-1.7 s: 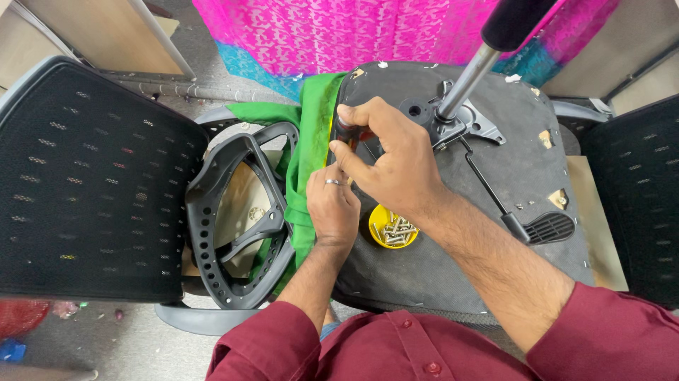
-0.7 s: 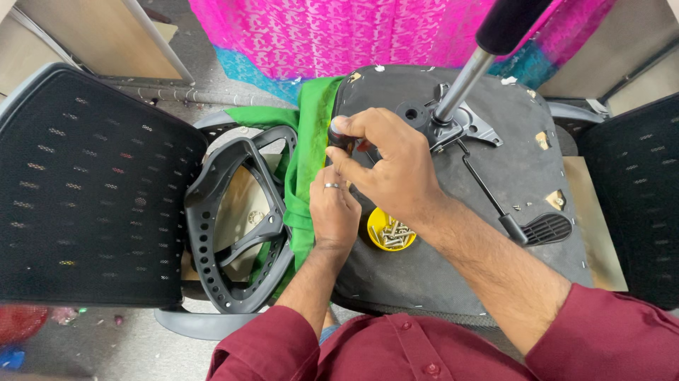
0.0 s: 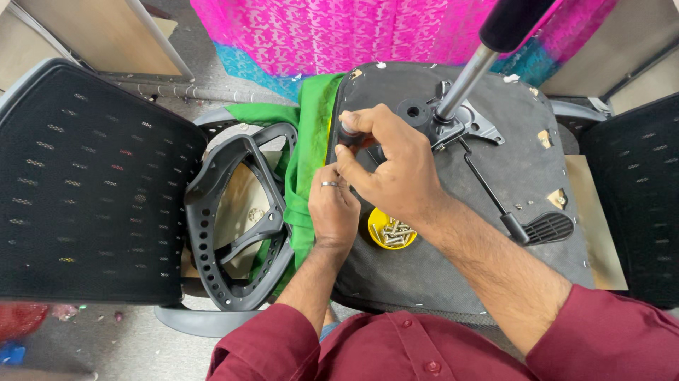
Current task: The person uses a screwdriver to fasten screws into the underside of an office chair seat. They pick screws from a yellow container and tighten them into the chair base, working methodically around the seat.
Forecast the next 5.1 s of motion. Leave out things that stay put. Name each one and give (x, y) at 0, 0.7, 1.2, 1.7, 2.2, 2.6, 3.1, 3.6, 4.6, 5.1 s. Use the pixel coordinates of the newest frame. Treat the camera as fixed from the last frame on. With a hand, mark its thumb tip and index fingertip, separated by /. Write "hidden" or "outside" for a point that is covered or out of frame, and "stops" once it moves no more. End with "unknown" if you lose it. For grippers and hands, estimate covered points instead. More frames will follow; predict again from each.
black and orange screwdriver: (348, 140) (351, 132) (354, 132) (351, 134) (349, 139) (351, 133) (346, 139) (344, 141) (337, 149) (350, 133)
right hand: (340, 148)/(350, 123) (346, 141)/(353, 113) (344, 140)/(355, 113) (339, 143)/(356, 118) (345, 146)/(351, 118) (341, 144)/(357, 112) (334, 149)/(353, 124) (341, 151)/(347, 125) (337, 161)/(344, 134) (343, 144)/(354, 119)

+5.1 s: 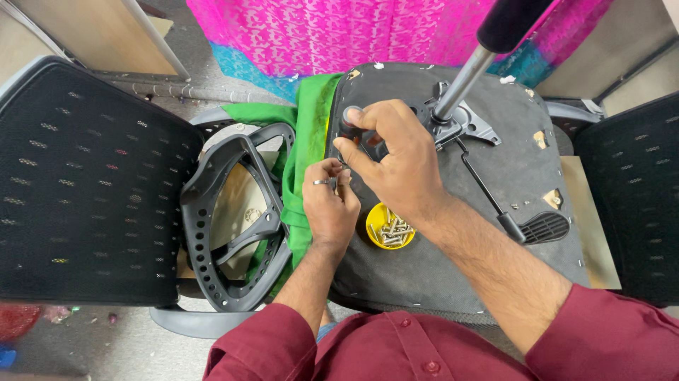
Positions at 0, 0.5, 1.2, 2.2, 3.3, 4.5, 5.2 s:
right hand: (343, 144)/(354, 118) (341, 146)/(353, 121) (335, 152)/(350, 124) (336, 154)/(341, 123) (338, 150)/(354, 126) (336, 155)/(346, 123) (340, 151)/(356, 125)

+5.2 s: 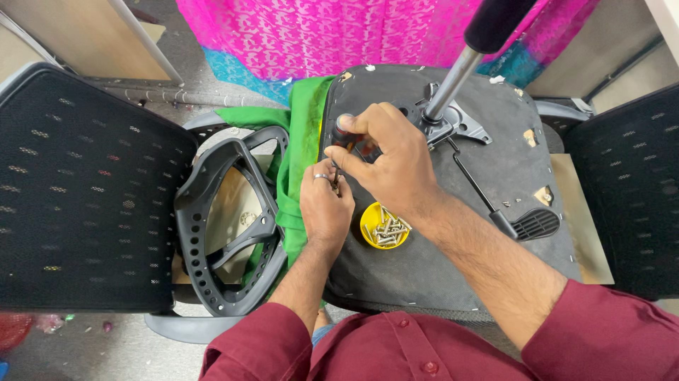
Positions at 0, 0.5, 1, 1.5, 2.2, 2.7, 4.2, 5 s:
left hand: (340, 179)/(333, 164) (343, 176)/(334, 164) (348, 174)/(332, 165) (339, 177)/(331, 173) (345, 178)/(332, 166) (336, 176)/(331, 174) (339, 173)/(333, 170) (358, 175)/(330, 160)

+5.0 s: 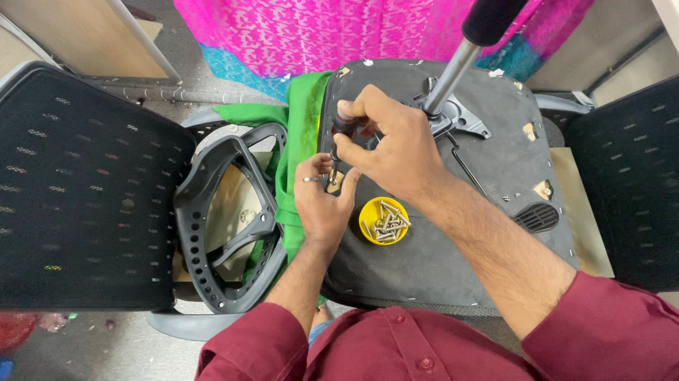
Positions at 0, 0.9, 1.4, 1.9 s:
left hand: (357, 172)/(328, 157) (350, 153)/(327, 129) (342, 151)/(329, 130) (339, 153)/(326, 127)

